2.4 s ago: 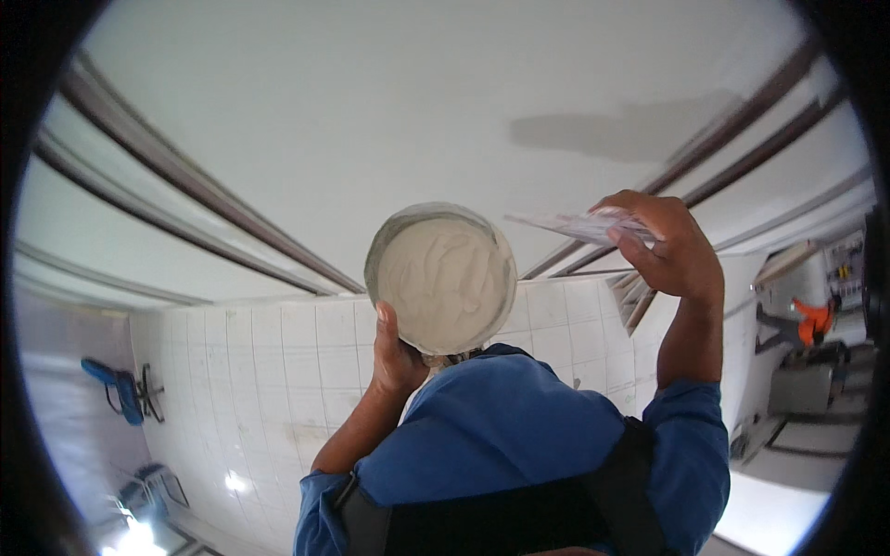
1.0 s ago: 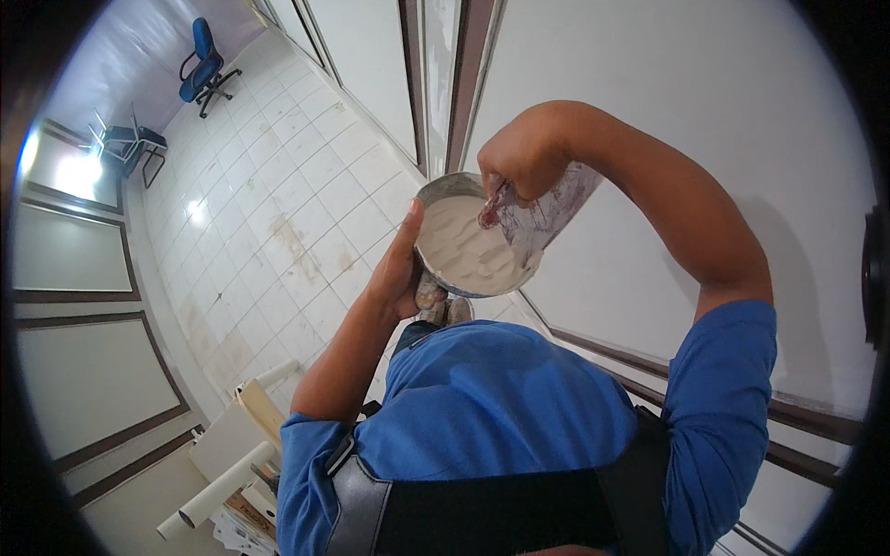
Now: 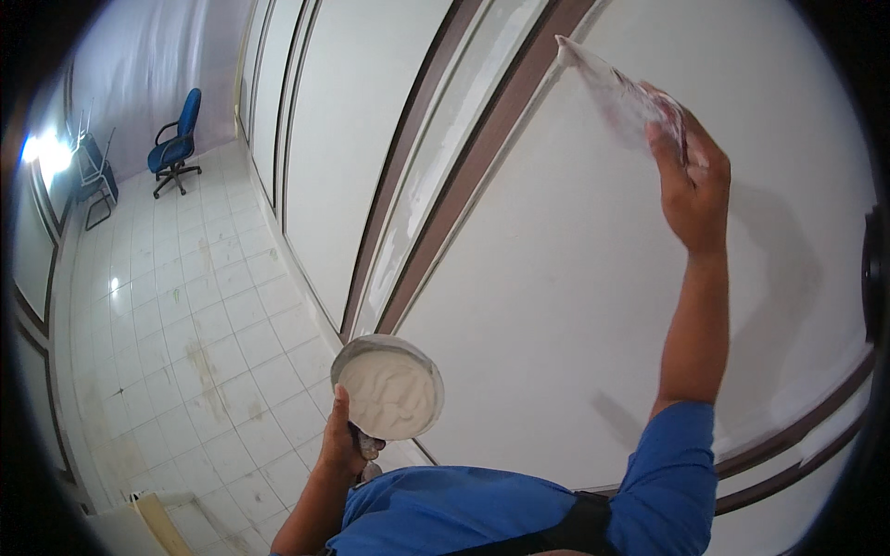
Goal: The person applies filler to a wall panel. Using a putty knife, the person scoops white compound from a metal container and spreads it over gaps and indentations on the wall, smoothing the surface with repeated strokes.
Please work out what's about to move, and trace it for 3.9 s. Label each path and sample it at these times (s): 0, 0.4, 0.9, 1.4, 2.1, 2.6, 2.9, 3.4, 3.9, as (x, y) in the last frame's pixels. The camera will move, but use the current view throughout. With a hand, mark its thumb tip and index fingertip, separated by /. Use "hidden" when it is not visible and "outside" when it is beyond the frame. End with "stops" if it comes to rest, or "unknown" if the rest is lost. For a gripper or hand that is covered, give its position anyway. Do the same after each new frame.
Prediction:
round metal container of filler: (388, 386) (383, 385) (382, 389) (377, 386) (377, 384) (379, 386) (369, 387) (371, 384) (361, 390)
wide red putty knife: (622, 100) (537, 173) (524, 200) (526, 200) (595, 180) (618, 110) (619, 108) (568, 167) (509, 248)
left hand: (333, 386)/(374, 386) (330, 390)/(370, 385) (330, 398)/(367, 389) (327, 396)/(362, 385) (321, 389)/(363, 382) (326, 393)/(366, 385) (317, 398)/(355, 385) (319, 393)/(356, 382) (314, 399)/(345, 386)
right hand: (655, 129)/(644, 94) (548, 206)/(517, 198) (524, 243)/(511, 234) (526, 243)/(516, 232) (574, 217)/(561, 188) (586, 115)/(585, 84) (586, 113)/(588, 85) (536, 172)/(544, 144) (480, 258)/(485, 232)

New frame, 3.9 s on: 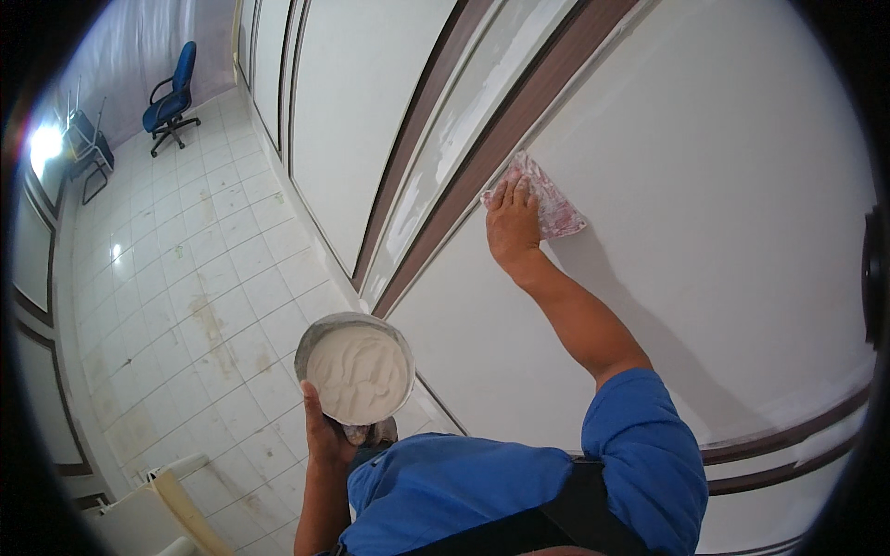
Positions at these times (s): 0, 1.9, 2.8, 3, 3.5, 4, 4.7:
round metal container of filler: (355, 368) (348, 355) (539, 392) (558, 407) (569, 429) (553, 417) (551, 419)
wide red putty knife: (534, 200) (581, 144) (669, 468) (634, 534) (592, 554) (582, 551) outside
left hand: (299, 384)/(338, 361) (304, 367)/(323, 342) (522, 383)/(529, 360) (560, 370)/(560, 383) (581, 386)/(574, 405) (561, 373)/(557, 394) (557, 375)/(553, 397)
right hand: (500, 210)/(506, 179) (560, 207)/(559, 198) (636, 493)/(665, 489) (615, 540)/(624, 539) outside/(584, 555) outside outside

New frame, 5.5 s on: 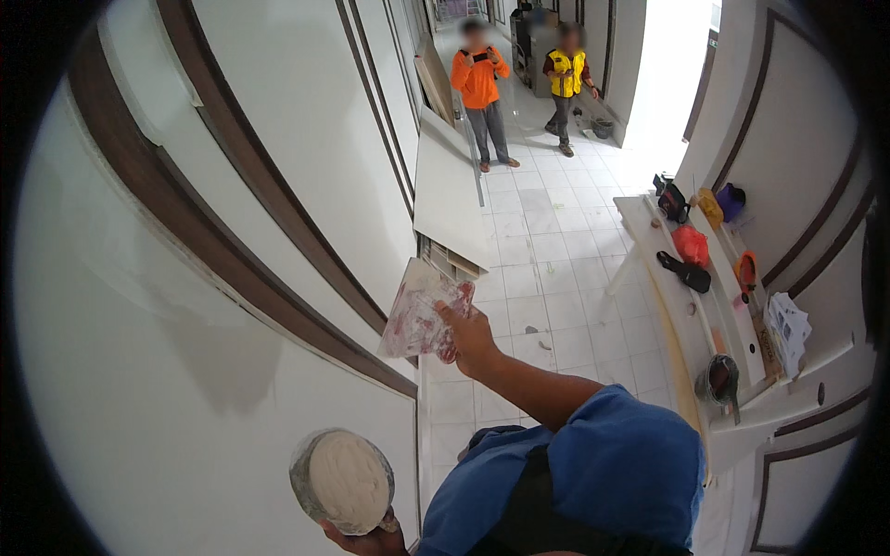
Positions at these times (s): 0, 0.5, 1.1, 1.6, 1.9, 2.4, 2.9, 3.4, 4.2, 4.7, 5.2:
round metal container of filler: (342, 481) (349, 490) (336, 464) (340, 472) (340, 477) (369, 532) outside outside outside outside outside
wide red putty knife: (426, 313) (506, 241) (470, 243) (409, 245) (296, 228) hidden hidden hidden hidden hidden hidden
left hand: (325, 520)/(329, 490) (339, 533)/(326, 506) (359, 495)/(321, 480) (324, 506)/(325, 482) (328, 513)/(330, 485) outside/(368, 531) outside outside outside outside outside
right hand: (439, 305)/(437, 299) (523, 240)/(525, 229) (488, 242)/(486, 229) (427, 237)/(421, 231) (309, 222)/(297, 218) unknown

